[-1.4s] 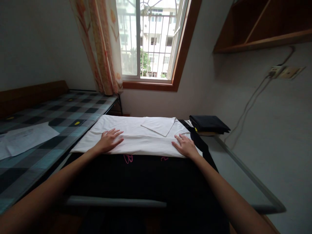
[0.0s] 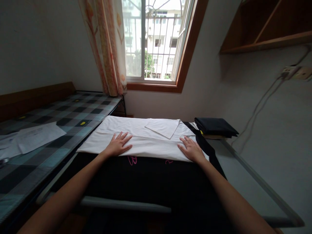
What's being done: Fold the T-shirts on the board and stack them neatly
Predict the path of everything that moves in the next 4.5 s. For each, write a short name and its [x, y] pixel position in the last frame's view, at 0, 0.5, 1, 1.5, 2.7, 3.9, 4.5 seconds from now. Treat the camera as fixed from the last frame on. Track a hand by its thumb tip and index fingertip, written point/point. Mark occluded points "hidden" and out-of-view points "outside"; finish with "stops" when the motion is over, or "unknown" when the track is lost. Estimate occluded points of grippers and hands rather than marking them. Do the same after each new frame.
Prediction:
left hand: [131, 146]/[132, 137] [129, 146]/[131, 139] [125, 141]/[123, 134] [122, 139]/[120, 131] [131, 141]/[130, 135] [133, 138]/[133, 133] [132, 137]/[133, 133]
right hand: [179, 145]/[180, 139] [180, 147]/[178, 140] [182, 146]/[181, 140] [180, 147]/[179, 140] [179, 143]/[179, 138] [175, 118]/[175, 117] [175, 128]/[173, 127]

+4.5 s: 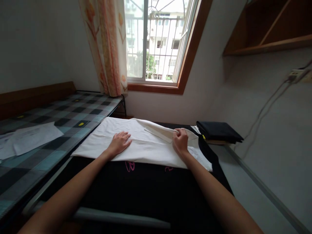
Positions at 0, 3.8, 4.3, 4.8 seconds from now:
left hand: [131, 141]/[131, 136] [74, 102]/[82, 105] [76, 103]/[83, 105] [123, 122]/[122, 122]
right hand: [176, 132]/[174, 131] [195, 123]/[196, 123] [186, 115]/[188, 115] [183, 123]/[185, 123]

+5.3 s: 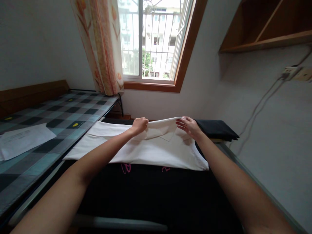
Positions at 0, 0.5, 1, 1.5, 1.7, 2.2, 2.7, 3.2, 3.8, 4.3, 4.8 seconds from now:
left hand: [146, 125]/[147, 126] [147, 116]/[150, 113] [147, 120]/[149, 119] [147, 120]/[149, 120] [147, 120]/[149, 120] [136, 123]/[140, 122] [87, 129]/[92, 127] [75, 134]/[80, 134] [68, 135]/[74, 134] [71, 140]/[75, 138] [95, 126]/[95, 124]
right hand: [180, 118]/[182, 118] [176, 120]/[178, 117] [167, 125]/[170, 120] [165, 137]/[164, 139] [165, 133]/[166, 135] [174, 123]/[173, 119] [180, 121]/[179, 120] [188, 139]/[185, 139] [190, 143]/[189, 145] [191, 145]/[190, 146] [172, 136]/[172, 135]

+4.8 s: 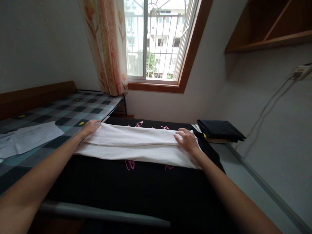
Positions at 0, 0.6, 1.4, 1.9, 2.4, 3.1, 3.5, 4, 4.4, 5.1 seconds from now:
left hand: [101, 124]/[101, 122] [94, 131]/[93, 132] [95, 131]/[93, 132] [99, 136]/[93, 138] [92, 129]/[89, 131] [144, 149]/[146, 139] [141, 144]/[144, 144] [138, 141]/[141, 141] [136, 138]/[137, 138] [122, 133]/[119, 128]
right hand: [175, 135]/[176, 134] [168, 139]/[169, 134] [169, 139]/[169, 135] [170, 140]/[169, 135] [170, 140]/[169, 135] [168, 138]/[171, 132] [177, 140]/[178, 139] [191, 147]/[186, 144] [179, 137]/[180, 136] [175, 138]/[177, 134]

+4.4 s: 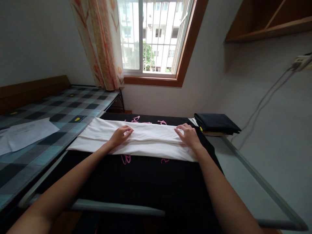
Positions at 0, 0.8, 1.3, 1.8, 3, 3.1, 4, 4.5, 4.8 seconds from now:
white T-shirt: [140, 138] [140, 139] [140, 139] [140, 139] [141, 139] [141, 139] [146, 140] [149, 140] [150, 140]
left hand: [132, 133]/[133, 133] [118, 128]/[116, 123] [118, 129]/[116, 124] unknown
right hand: [175, 130]/[176, 130] [172, 132]/[174, 128] [163, 137]/[165, 131] stops

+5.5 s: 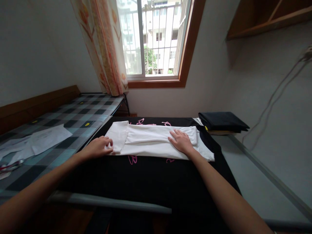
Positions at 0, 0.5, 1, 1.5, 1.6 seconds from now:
left hand: [112, 149]/[111, 148] [128, 134]/[124, 135] [126, 132]/[125, 133] [126, 133]/[125, 130] [126, 133]/[125, 130]

